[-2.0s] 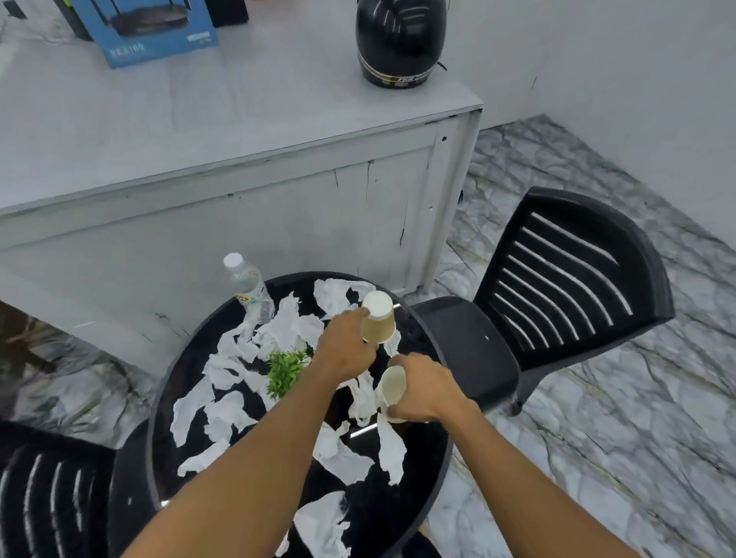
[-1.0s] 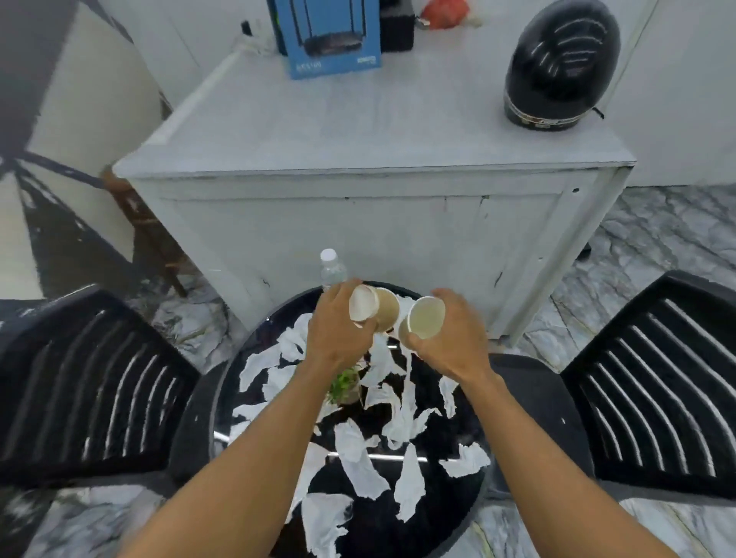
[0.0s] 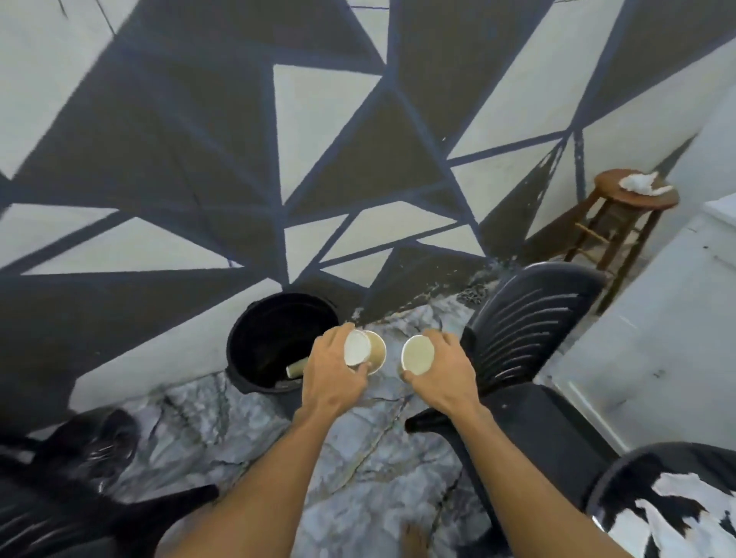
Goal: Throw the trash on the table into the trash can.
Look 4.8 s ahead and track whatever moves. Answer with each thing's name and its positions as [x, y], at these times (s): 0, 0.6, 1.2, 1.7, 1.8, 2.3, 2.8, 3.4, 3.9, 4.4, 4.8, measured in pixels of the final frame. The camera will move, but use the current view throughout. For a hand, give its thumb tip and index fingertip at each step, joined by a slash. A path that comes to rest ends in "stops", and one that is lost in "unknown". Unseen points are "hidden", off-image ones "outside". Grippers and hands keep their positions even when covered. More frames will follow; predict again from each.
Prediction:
brown paper cup: [365, 350] [271, 301] [257, 296] hidden hidden hidden hidden hidden hidden hidden hidden
brown paper cup: [417, 356] [316, 290] [271, 297] hidden hidden hidden hidden hidden hidden hidden hidden
clear plastic bottle with white cap: outside outside outside outside outside outside outside outside outside outside [503, 340]
left hand: [366, 363]/[349, 324] [273, 308]/[255, 286] [255, 295]/[243, 281] [316, 268]/[317, 253] [342, 263]/[346, 249] [519, 359]/[533, 336] [716, 528]/outside outside outside outside [530, 341]/[520, 314]
right hand: [400, 371]/[419, 337] [308, 299]/[319, 273] [286, 282]/[299, 268] [342, 269]/[353, 258] [368, 269]/[380, 258] [561, 408]/[574, 401] outside outside outside outside [553, 368]/[558, 361]

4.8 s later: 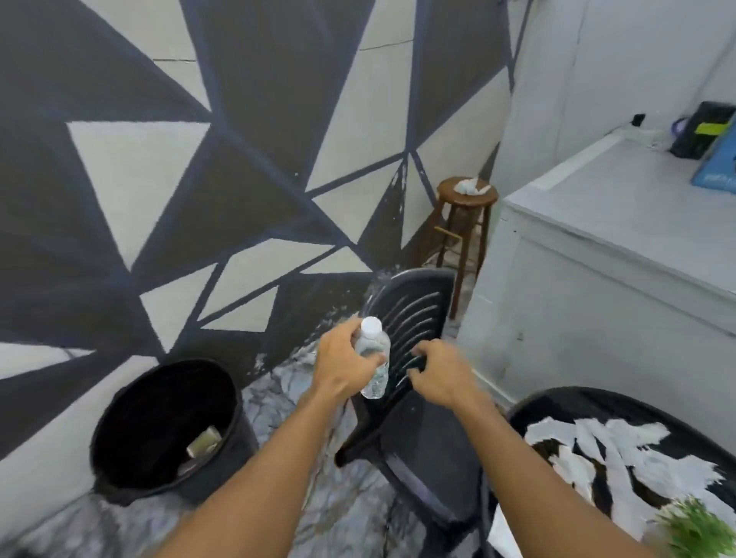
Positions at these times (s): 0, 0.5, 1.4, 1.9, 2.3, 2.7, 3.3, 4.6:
clear plastic bottle with white cap: [373, 358] [188, 413] [167, 376] hidden hidden hidden hidden hidden
bunch of white tissue scraps: [511, 516] [511, 516] [511, 516] [511, 516] [511, 516] [511, 516] [514, 531] outside
left hand: [386, 355]/[374, 332] [192, 410]/[177, 395] [148, 366]/[137, 352] [186, 340]/[185, 331] [303, 321]/[310, 307] [468, 425]/[477, 400] [525, 534]/[545, 499] outside
right hand: [413, 372]/[419, 363] [233, 399]/[236, 388] [181, 354]/[186, 350] [212, 337]/[221, 329] [331, 332]/[339, 324] [510, 475]/[517, 456] outside outside

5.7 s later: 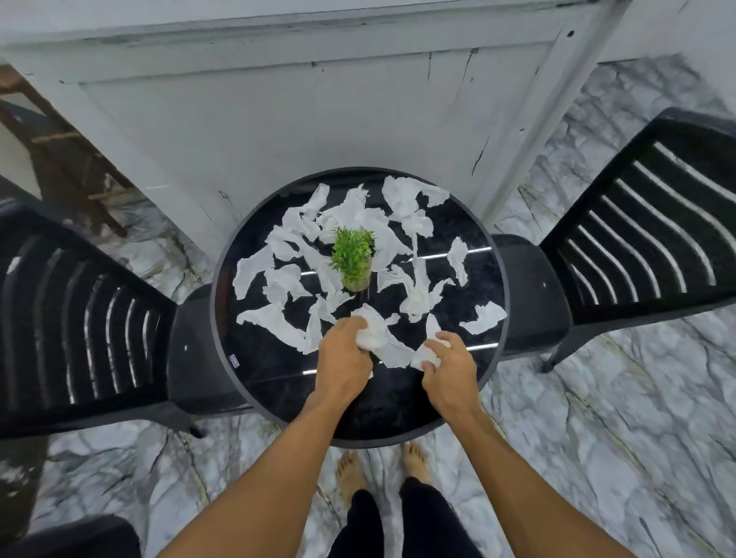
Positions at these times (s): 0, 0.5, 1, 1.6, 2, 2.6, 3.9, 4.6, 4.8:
bunch of white tissue scraps: [370, 338] [381, 334] [404, 344] [435, 316] [423, 306] [407, 311] [304, 340] [273, 353] [273, 346]
bunch of white tissue scraps: [427, 353] [433, 348] [468, 327] [468, 333] [469, 282] [441, 294] [341, 338] [267, 292] [270, 287]
left hand: [353, 351]/[366, 328] [395, 341]/[382, 341] [396, 345]/[400, 336] [421, 319]/[428, 303] [415, 310]/[419, 299] [405, 316]/[399, 299] [295, 348]/[293, 332] [264, 370]/[262, 347] [266, 361]/[263, 342]
right hand: [429, 361]/[425, 345] [438, 357]/[427, 355] [472, 340]/[459, 328] [477, 336]/[465, 334] [468, 287]/[460, 275] [443, 300]/[434, 294] [344, 344]/[347, 348] [287, 297]/[273, 279] [288, 296]/[277, 288]

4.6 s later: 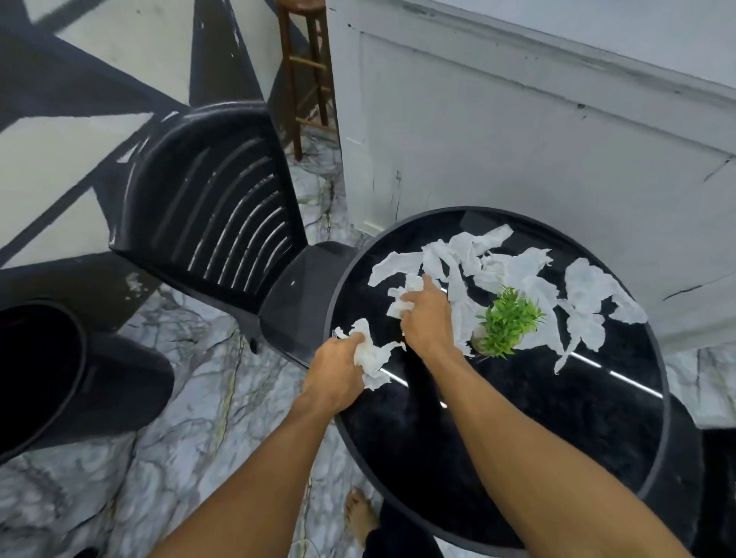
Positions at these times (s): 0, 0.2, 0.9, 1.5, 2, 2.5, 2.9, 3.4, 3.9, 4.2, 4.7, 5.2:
bunch of white tissue scraps: [370, 354] [373, 346] [230, 326] outside outside outside [27, 389] [19, 390] outside outside hidden hidden
bunch of white tissue scraps: [404, 300] [406, 296] [281, 302] outside outside outside [56, 376] [55, 374] outside hidden hidden hidden
left hand: [355, 366]/[365, 344] [361, 358]/[368, 338] [227, 340]/[219, 325] outside outside outside [34, 394]/[29, 393] [31, 396]/[27, 394] outside outside outside [254, 355]/[274, 342]
right hand: [415, 315]/[413, 289] [414, 313]/[408, 298] [289, 314]/[281, 307] outside outside [3, 362]/[6, 358] [59, 375]/[61, 370] [59, 372]/[62, 369] outside outside [17, 284]/[40, 266] [297, 398]/[318, 372]

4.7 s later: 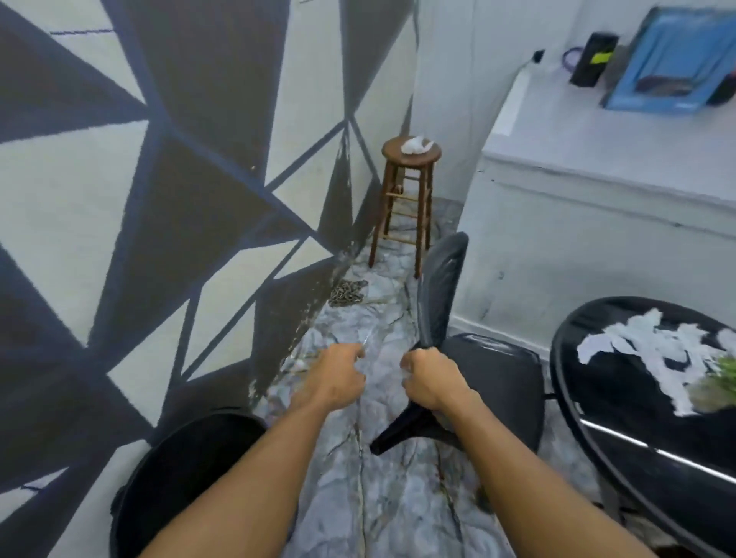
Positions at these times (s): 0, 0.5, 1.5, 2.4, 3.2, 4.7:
bunch of white tissue scraps: [688, 345] [688, 345] [688, 345] [688, 345] [678, 345] [648, 323]
bunch of white tissue scraps: outside outside outside outside [711, 345] [680, 348]
left hand: [359, 373]/[362, 357] [622, 414]/[623, 404] outside outside [699, 352]/[686, 341] [660, 328]/[650, 327]
right hand: [408, 378]/[401, 364] [677, 443]/[667, 424] outside outside outside/[725, 352] [702, 348]/[695, 350]

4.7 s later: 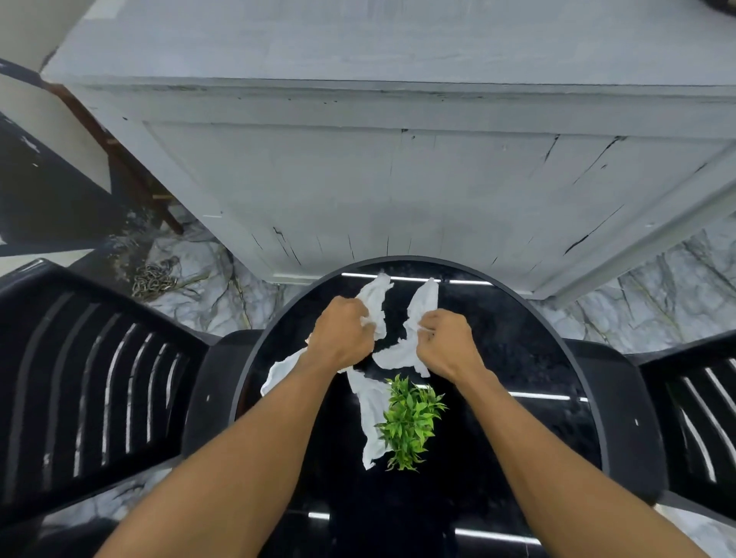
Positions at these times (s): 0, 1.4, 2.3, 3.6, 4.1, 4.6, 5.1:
bunch of white tissue scraps: [373, 305] [370, 434] [302, 475] outside outside [155, 493] [272, 387]
bunch of white tissue scraps: [415, 328] [440, 461] [261, 437] [105, 540] outside [216, 481] [310, 420]
left hand: [367, 325]/[363, 321] [355, 453]/[367, 434] [283, 499]/[300, 483] outside outside [140, 534]/[138, 498] [246, 421]/[258, 407]
right hand: [423, 335]/[424, 333] [447, 476]/[440, 471] [282, 434]/[266, 410] [149, 503]/[141, 507] outside [243, 483]/[242, 463] [335, 432]/[328, 439]

